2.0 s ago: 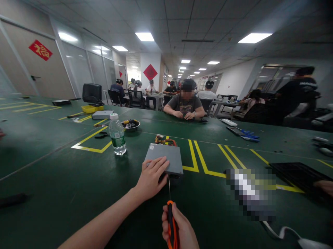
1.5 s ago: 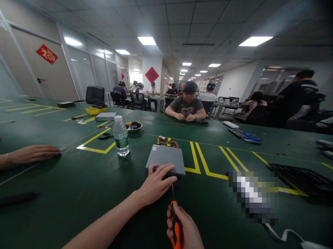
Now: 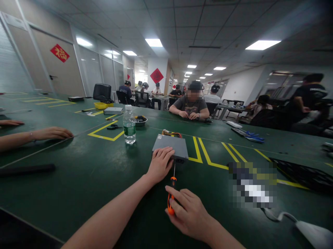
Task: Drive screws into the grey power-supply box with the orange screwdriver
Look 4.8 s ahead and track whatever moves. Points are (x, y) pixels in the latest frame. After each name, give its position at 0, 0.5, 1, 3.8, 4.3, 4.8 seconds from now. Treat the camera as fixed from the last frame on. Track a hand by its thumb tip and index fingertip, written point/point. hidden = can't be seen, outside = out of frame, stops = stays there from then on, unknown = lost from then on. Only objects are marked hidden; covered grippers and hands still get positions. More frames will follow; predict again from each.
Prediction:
right hand: (174, 212)/(169, 207) (175, 214)/(171, 205) (173, 216)/(171, 203) (170, 215)/(168, 199) stops

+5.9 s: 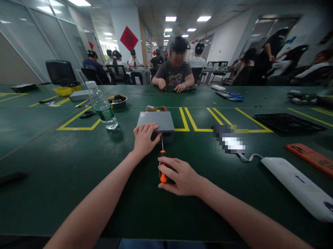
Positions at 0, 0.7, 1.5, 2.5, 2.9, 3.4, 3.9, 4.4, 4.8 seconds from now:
orange and black screwdriver: (163, 157) (162, 157) (163, 157) (172, 160) (179, 157) stops
right hand: (163, 188)/(160, 172) (163, 184)/(163, 174) (164, 186)/(160, 171) (176, 188)/(173, 176) (185, 181)/(181, 172) stops

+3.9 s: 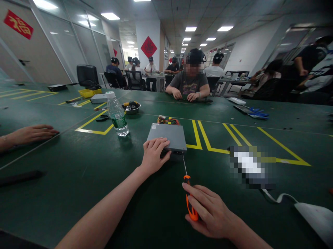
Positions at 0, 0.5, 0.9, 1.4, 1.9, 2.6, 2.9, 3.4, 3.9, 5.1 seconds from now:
right hand: (193, 217)/(189, 204) (193, 217)/(190, 205) (193, 217)/(189, 205) (192, 219)/(184, 203) (187, 220)/(180, 203) (185, 218)/(180, 203) (184, 214)/(181, 205) (187, 214)/(189, 207) (185, 217)/(179, 203) (182, 216)/(177, 200)

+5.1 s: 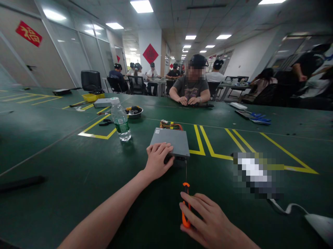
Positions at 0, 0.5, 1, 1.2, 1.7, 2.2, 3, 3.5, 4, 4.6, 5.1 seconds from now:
right hand: (187, 228)/(182, 210) (186, 228)/(183, 211) (195, 227)/(185, 213) (193, 223)/(183, 209) (193, 224)/(184, 209) (194, 223)/(185, 209) (187, 230)/(177, 213) (187, 230)/(178, 216) (187, 228)/(178, 217) (188, 226)/(184, 220) (188, 227)/(186, 218)

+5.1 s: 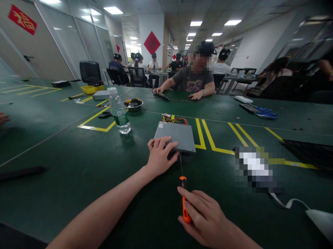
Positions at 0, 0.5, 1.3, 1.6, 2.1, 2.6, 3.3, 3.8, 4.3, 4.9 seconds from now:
right hand: (185, 219)/(183, 210) (182, 218)/(183, 209) (183, 221)/(180, 205) (182, 223)/(175, 202) (181, 221)/(175, 202) (180, 224)/(175, 204) (176, 224)/(177, 202) (189, 195)/(190, 189) (184, 181)/(179, 186) (183, 181)/(184, 189)

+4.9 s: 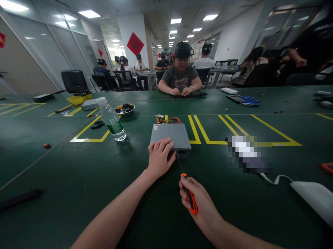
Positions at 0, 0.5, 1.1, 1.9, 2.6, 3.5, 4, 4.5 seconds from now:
orange and black screwdriver: (185, 181) (184, 181) (184, 182) (195, 183) stops
right hand: (182, 178)/(184, 186) (185, 178)/(181, 186) (186, 177)/(179, 187) (197, 179)/(192, 187) (196, 187)/(197, 181) (199, 203)/(191, 188) (202, 210)/(191, 205) (198, 210)/(194, 206)

